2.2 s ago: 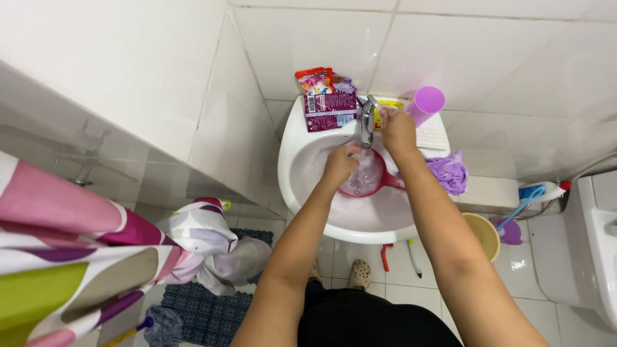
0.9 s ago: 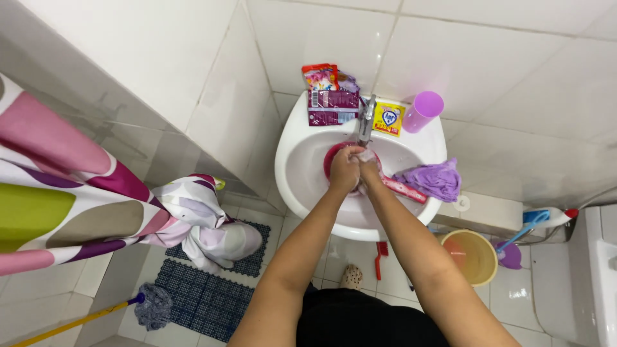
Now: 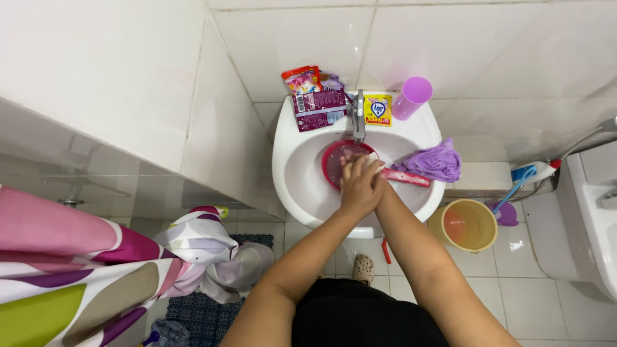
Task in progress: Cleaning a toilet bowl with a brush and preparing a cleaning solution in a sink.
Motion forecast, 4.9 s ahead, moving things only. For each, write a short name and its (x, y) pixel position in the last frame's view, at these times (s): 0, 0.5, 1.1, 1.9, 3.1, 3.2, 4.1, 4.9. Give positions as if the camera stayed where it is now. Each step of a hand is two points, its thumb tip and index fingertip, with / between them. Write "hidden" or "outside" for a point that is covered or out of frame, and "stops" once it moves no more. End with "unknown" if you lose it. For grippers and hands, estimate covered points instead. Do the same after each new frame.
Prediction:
white ridged soap bar: (372, 159) hidden hidden (386, 174) (434, 128) (426, 128) (417, 120) (417, 120)
left hand: (379, 173)/(380, 159) (367, 158)/(364, 145) (355, 158)/(356, 158) (385, 172)/(380, 154) (434, 147)/(438, 134) (422, 146)/(428, 135) (388, 161)/(385, 151) (353, 178)/(355, 178)
right hand: (360, 151)/(352, 153) (371, 152)/(357, 154) (366, 160)/(351, 160) (383, 155)/(367, 152) (431, 146)/(426, 143) (428, 147)/(415, 145) (379, 152)/(370, 159) (375, 180)/(378, 173)

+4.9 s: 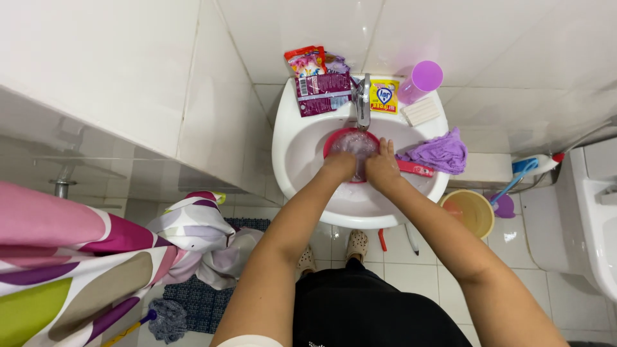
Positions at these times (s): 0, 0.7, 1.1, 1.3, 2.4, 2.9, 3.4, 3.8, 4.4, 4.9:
red plastic water dipper: (353, 154) (357, 150) (345, 152) (351, 154) (345, 161) (341, 167) (370, 176) (452, 227) (511, 280) (532, 273)
left hand: (347, 165)/(349, 165) (338, 156)/(342, 144) (319, 146)/(327, 129) (335, 134)/(334, 127) (348, 165)/(351, 157) (346, 170)/(343, 174) (362, 178)/(367, 171) (460, 234)/(461, 227) (547, 296)/(546, 279) (499, 259)/(523, 260)
right hand: (369, 168)/(372, 162) (345, 162)/(347, 160) (368, 141)/(363, 129) (369, 162)/(370, 144) (364, 154)/(374, 135) (356, 180)/(358, 171) (384, 197)/(393, 172) (461, 245)/(468, 217) (518, 297)/(521, 270) (524, 296)/(537, 276)

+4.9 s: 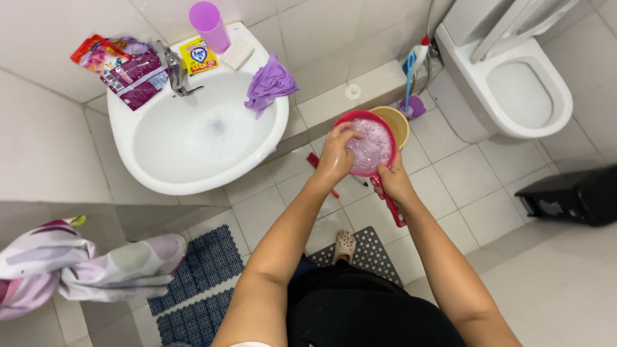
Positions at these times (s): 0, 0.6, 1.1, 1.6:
red plastic water dipper: (364, 145) (352, 171) (382, 166) (434, 156)
left hand: (345, 148)/(360, 137) (357, 175)/(363, 167) (372, 158)/(377, 149) (427, 151)/(430, 141)
right hand: (379, 167)/(385, 145) (362, 192)/(374, 174) (389, 188)/(399, 173) (449, 178)/(456, 155)

